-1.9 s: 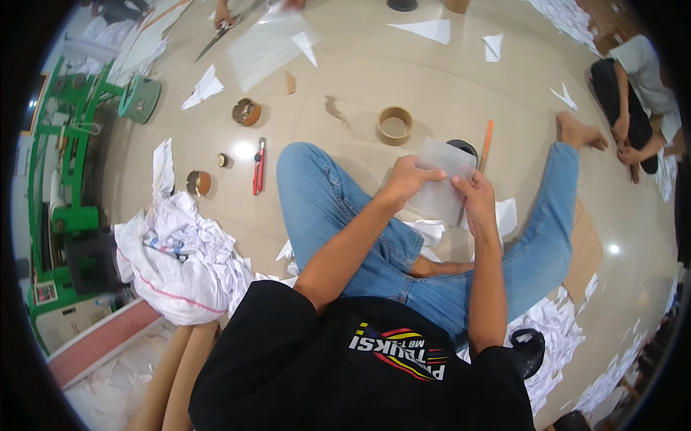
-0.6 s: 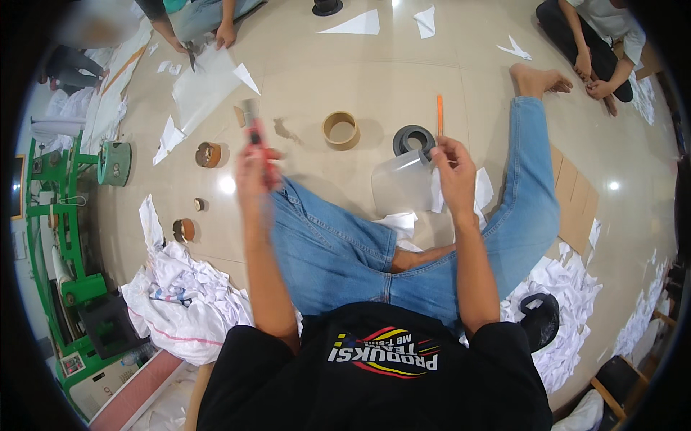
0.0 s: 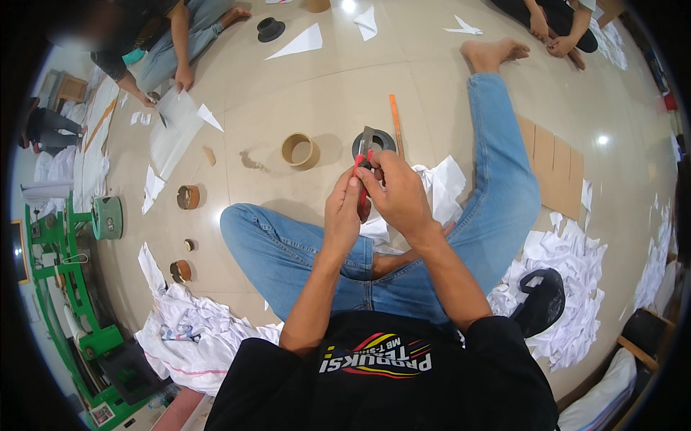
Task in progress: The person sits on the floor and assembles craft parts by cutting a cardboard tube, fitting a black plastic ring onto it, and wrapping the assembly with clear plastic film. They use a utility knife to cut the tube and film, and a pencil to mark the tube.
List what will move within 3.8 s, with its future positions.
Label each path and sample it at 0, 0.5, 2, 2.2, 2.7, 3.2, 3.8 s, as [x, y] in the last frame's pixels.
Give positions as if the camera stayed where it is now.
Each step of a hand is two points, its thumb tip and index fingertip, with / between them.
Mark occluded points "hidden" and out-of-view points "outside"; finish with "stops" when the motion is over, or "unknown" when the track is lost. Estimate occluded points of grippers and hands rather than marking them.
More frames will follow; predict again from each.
clear plastic film sheet: [387, 224] [386, 232] [395, 215] [395, 208] [366, 194] [363, 189] [355, 183]
red utility knife: [364, 170] [362, 170] [392, 154] [400, 165] [391, 166] [405, 166] [425, 161]
left hand: [352, 175]/[365, 164] [355, 182]/[363, 168] [385, 169]/[386, 151] [392, 178]/[390, 159] [359, 188]/[343, 161] [357, 180]/[355, 174] [351, 176]/[346, 171]
right hand: [362, 173]/[373, 165] [366, 167]/[375, 161] [398, 143]/[391, 163] [403, 143]/[394, 159] [373, 172]/[377, 175] [378, 165]/[383, 163] [400, 159]/[405, 156]

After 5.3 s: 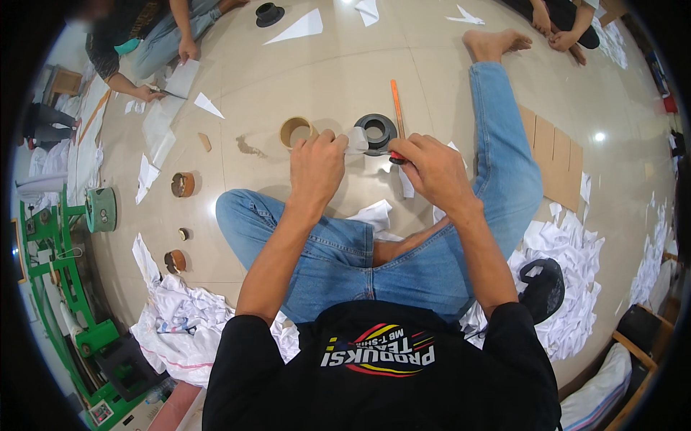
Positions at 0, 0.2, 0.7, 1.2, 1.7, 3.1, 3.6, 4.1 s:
clear plastic film sheet: [354, 147] [357, 147] [352, 149] [359, 153] [367, 159] [377, 159] [383, 157] [383, 159]
red utility knife: [399, 158] [396, 162] [406, 164] [408, 164] [411, 162] [415, 150] [420, 149] [421, 148]
left hand: [337, 149]/[338, 150] [337, 154]/[339, 156] [334, 157]/[334, 161] [342, 164]/[342, 164] [350, 170]/[351, 169] [366, 154]/[365, 152] [363, 151]/[367, 151] [366, 156]/[365, 157]

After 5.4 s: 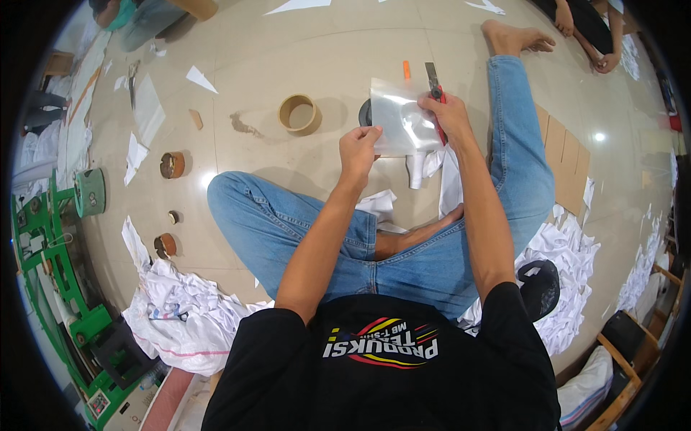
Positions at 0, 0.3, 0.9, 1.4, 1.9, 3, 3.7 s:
clear plastic film sheet: [405, 116] [402, 115] [403, 114] [401, 113] hidden [395, 118] [366, 169]
red utility knife: [438, 101] [436, 99] [435, 98] [434, 98] [445, 92] [454, 123] [457, 147]
left hand: [380, 127]/[380, 132] [379, 126]/[380, 133] [380, 131]/[368, 109] [407, 146]/[386, 108] unknown
right hand: [419, 103]/[422, 104] [416, 100]/[420, 102] [416, 98]/[419, 101] [415, 99]/[418, 102] [432, 98]/[439, 93] [445, 124]/[457, 111] [395, 123]/[411, 100]

